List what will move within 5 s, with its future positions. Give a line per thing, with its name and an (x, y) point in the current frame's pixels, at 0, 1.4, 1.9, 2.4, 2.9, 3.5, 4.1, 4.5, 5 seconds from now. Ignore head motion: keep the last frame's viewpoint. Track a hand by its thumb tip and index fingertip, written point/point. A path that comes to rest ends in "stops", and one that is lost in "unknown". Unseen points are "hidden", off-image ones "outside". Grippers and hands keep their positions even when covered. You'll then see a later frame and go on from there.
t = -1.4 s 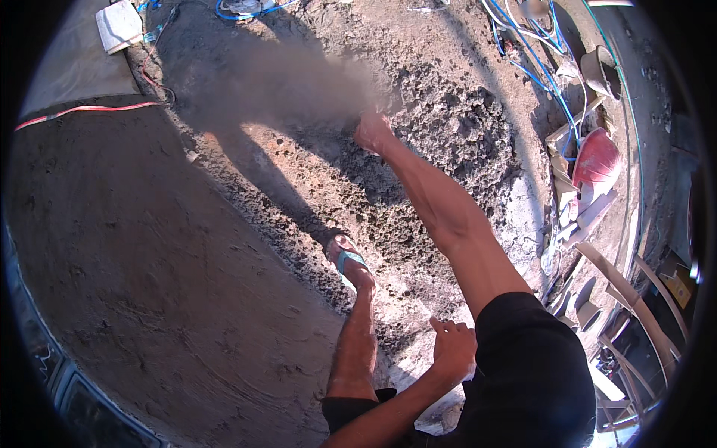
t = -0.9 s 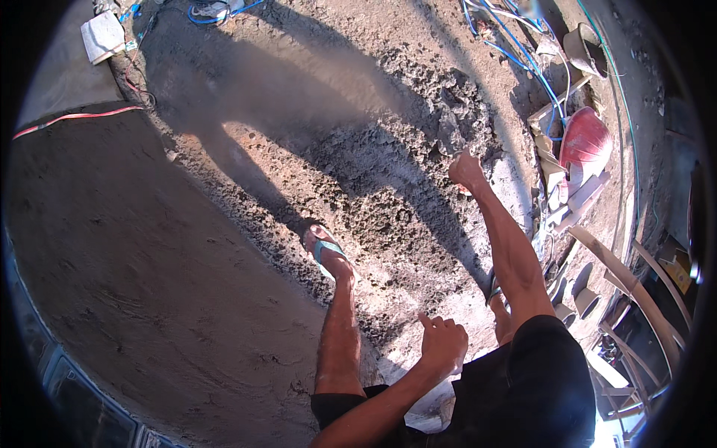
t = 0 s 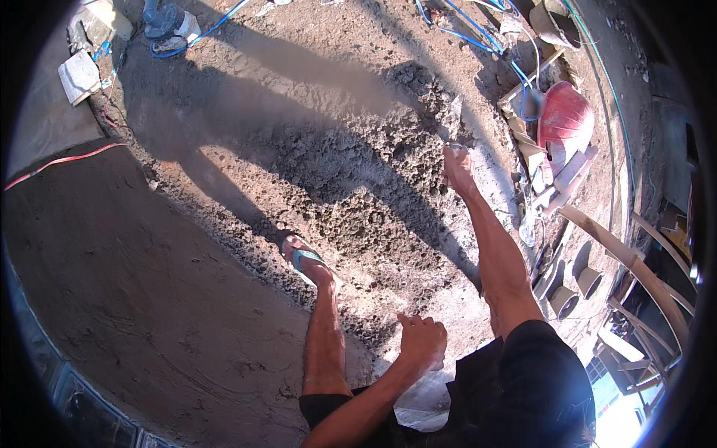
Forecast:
pointed steel trowel: (453, 119) (445, 104) (455, 155) (460, 146) (436, 145) (474, 163) (445, 117) (328, 128) (352, 208)
left hand: (438, 355)/(431, 329) (443, 351)/(434, 327) (444, 348)/(434, 324) (451, 348)/(441, 325) (443, 357)/(437, 334) (447, 352)/(438, 330) (445, 342)/(439, 331) (452, 345)/(445, 331) (460, 342)/(454, 327)
right hand: (444, 154)/(444, 160) (444, 131)/(449, 129) (452, 185)/(452, 175) (467, 170)/(475, 159) (420, 169)/(413, 179) (478, 195)/(484, 178) (435, 140)/(436, 152) (329, 149)/(340, 151) (380, 205)/(375, 187)

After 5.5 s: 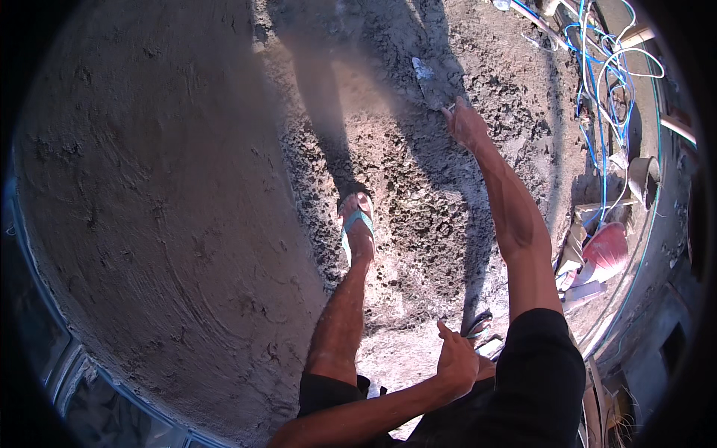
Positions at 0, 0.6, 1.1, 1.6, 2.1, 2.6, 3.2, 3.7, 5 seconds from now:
pointed steel trowel: (431, 85) (401, 100) (409, 69) (302, 148) (305, 126) (379, 127) (357, 103) (316, 165) (501, 274)
left hand: (465, 365)/(460, 351) (475, 367)/(461, 350) (480, 362)/(465, 346) (480, 383)/(467, 369) (476, 396)/(465, 381) (473, 383)/(463, 368) (470, 378)/(461, 364) (475, 379)/(467, 365) (474, 396)/(477, 378)
right hand: (448, 116)/(460, 108) (400, 127)/(418, 123) (401, 106)/(414, 110) (319, 168)/(330, 175) (319, 139)/(326, 155) (377, 138)/(385, 148) (366, 128)/(371, 144) (339, 192)/(347, 188) (505, 285)/(499, 294)

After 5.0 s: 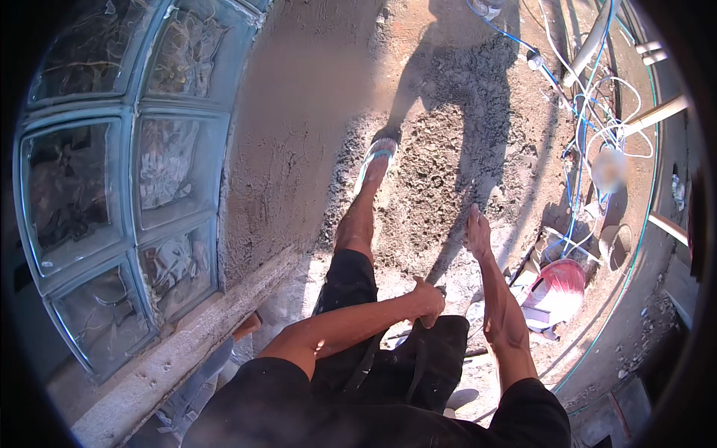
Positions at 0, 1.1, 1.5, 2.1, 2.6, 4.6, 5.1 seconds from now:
pointed steel trowel: (472, 196) (391, 159) (376, 181) (396, 179) (368, 226) (390, 397) (393, 380)
left hand: (417, 321)/(423, 310) (416, 339)/(419, 324) (413, 361)/(416, 346) (402, 361)/(406, 346) (393, 370)/(396, 357) (337, 361)/(342, 348) (344, 374)/(347, 364)
right hand: (473, 203)/(466, 218) (389, 173)/(387, 181) (376, 197)/(375, 210) (393, 198)/(395, 203) (383, 242)/(390, 242) (374, 393)/(373, 394) (381, 377)/(378, 376)

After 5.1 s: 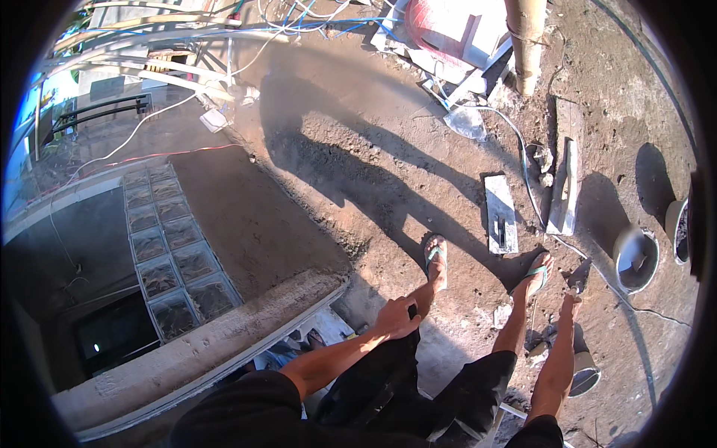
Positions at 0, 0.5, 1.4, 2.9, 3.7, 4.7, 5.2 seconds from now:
gray plastic bucket: (635, 260) (635, 260) (640, 267) (336, 146) (291, 116) (266, 99) (294, 113)
small cement-covered brush: (638, 259) (638, 259) (642, 267) (355, 139) (302, 115) (276, 101) (276, 101)
left hand: (417, 318)/(413, 306) (427, 327)/(424, 316) (430, 332)/(423, 320) (333, 227)/(331, 217) (319, 183)/(331, 180) (302, 172)/(314, 168) (321, 190)/(334, 187)
right hand: (570, 292)/(569, 296) (599, 299)/(598, 300) (630, 298)/(628, 294) (349, 139)/(361, 136) (296, 109)/(299, 109) (265, 92)/(268, 92) (293, 104)/(301, 103)

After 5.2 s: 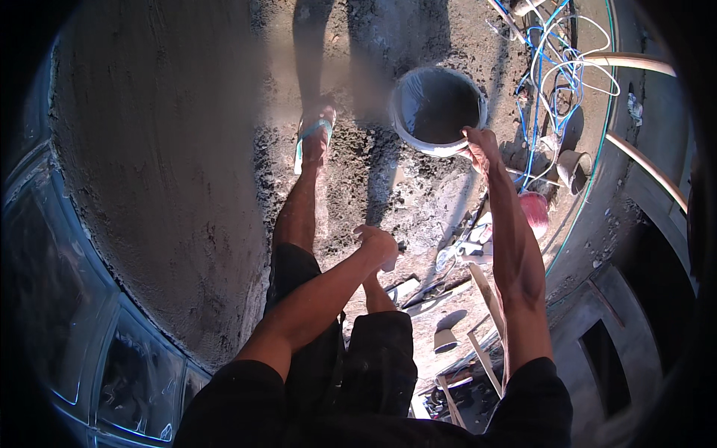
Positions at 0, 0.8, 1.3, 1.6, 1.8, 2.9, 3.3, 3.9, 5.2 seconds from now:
gray plastic bucket: (439, 110) (403, 231) (404, 253) (421, 230) (439, 193) (451, 303) (416, 350) (408, 338) (424, 331)
rectangular steel finishing trowel: (403, 290) (403, 290) (403, 290) (403, 290) (403, 290) (403, 290) (403, 290) (403, 290) (389, 307)
left hand: (378, 267)/(377, 255) (358, 281)/(354, 263) (350, 287)/(345, 274) (359, 279)/(354, 265) (365, 272)/(360, 258) (369, 306)/(374, 293) (356, 342)/(358, 324) (339, 340)/(343, 329) (368, 340)/(368, 335)
right hand: (462, 128)/(459, 133) (421, 253)/(422, 253) (418, 270)/(429, 261) (434, 252)/(439, 249) (449, 218)/(451, 218) (436, 319)/(432, 315) (405, 356)/(404, 352) (401, 346)/(400, 340) (377, 311)/(380, 311)

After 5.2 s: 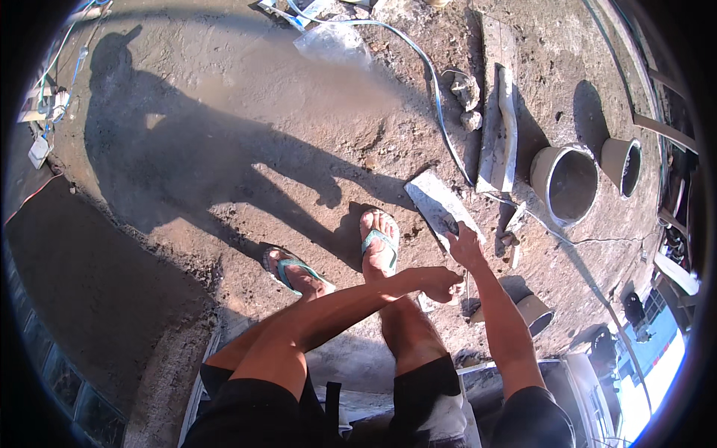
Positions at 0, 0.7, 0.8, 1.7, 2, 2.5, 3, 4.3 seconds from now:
rectangular steel finishing trowel: (444, 209) (400, 274) stops
long wooden float: (497, 106) (500, 104) (501, 101) (352, 185) (357, 210) (344, 181) (342, 204) (304, 147)
left hand: (454, 302)/(455, 290) (157, 80)/(148, 83) (150, 93)/(144, 95) (164, 48)/(164, 53) (175, 39)/(173, 43) (174, 60)/(169, 63) (164, 71)/(169, 80) (150, 83)/(145, 84)
right hand: (446, 233)/(459, 227) (507, 141)/(523, 135) (508, 126)/(525, 123) (369, 205)/(378, 198) (357, 240)/(373, 232) (351, 213)/(372, 195) (347, 211)/(360, 193) (290, 145)/(320, 126)

